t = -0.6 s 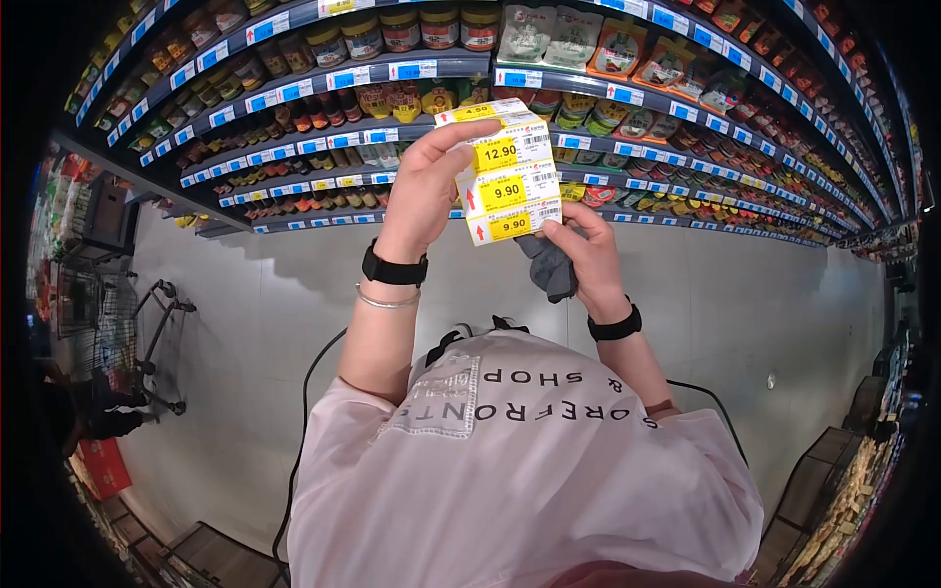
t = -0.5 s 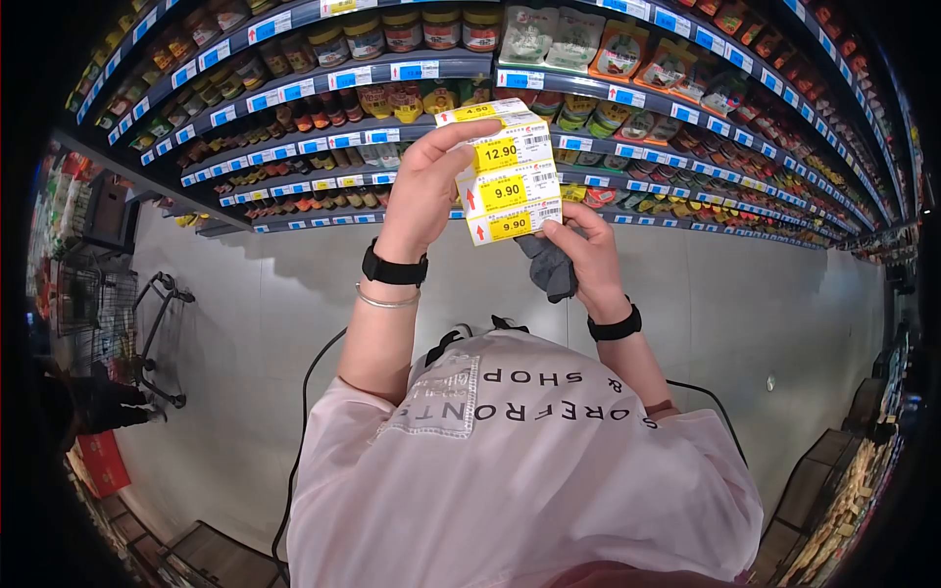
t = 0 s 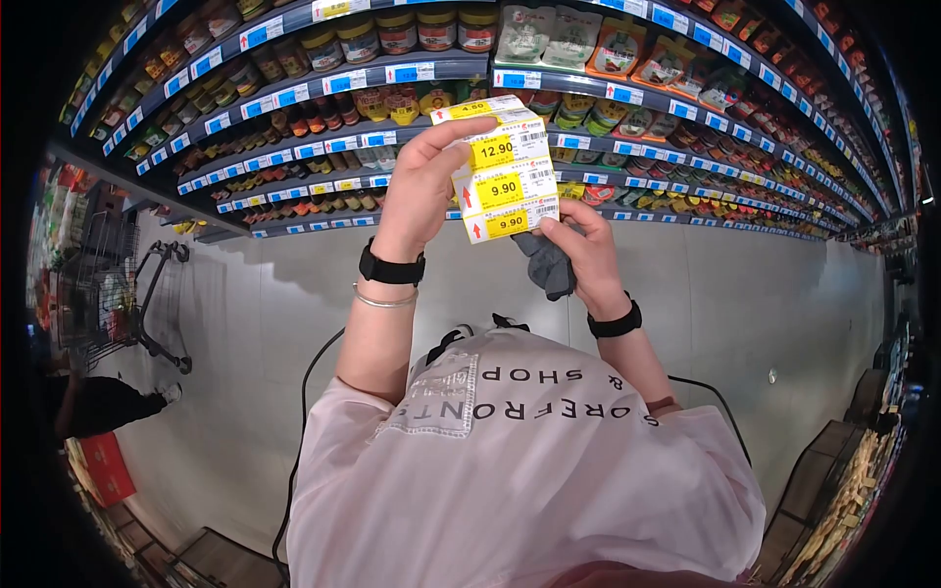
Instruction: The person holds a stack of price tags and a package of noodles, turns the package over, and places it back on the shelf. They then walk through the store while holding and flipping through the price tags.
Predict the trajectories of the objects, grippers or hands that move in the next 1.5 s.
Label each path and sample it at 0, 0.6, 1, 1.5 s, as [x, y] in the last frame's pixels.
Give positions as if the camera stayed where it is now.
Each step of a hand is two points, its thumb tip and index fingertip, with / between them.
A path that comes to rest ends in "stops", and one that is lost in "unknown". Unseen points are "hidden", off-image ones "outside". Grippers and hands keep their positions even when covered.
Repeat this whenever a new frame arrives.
left hand: [467, 147]/[493, 124] [473, 145]/[497, 123] [480, 144]/[505, 124] [487, 149]/[511, 127]
right hand: [543, 224]/[537, 209] [545, 222]/[539, 209] [550, 223]/[544, 209] [557, 223]/[555, 198]

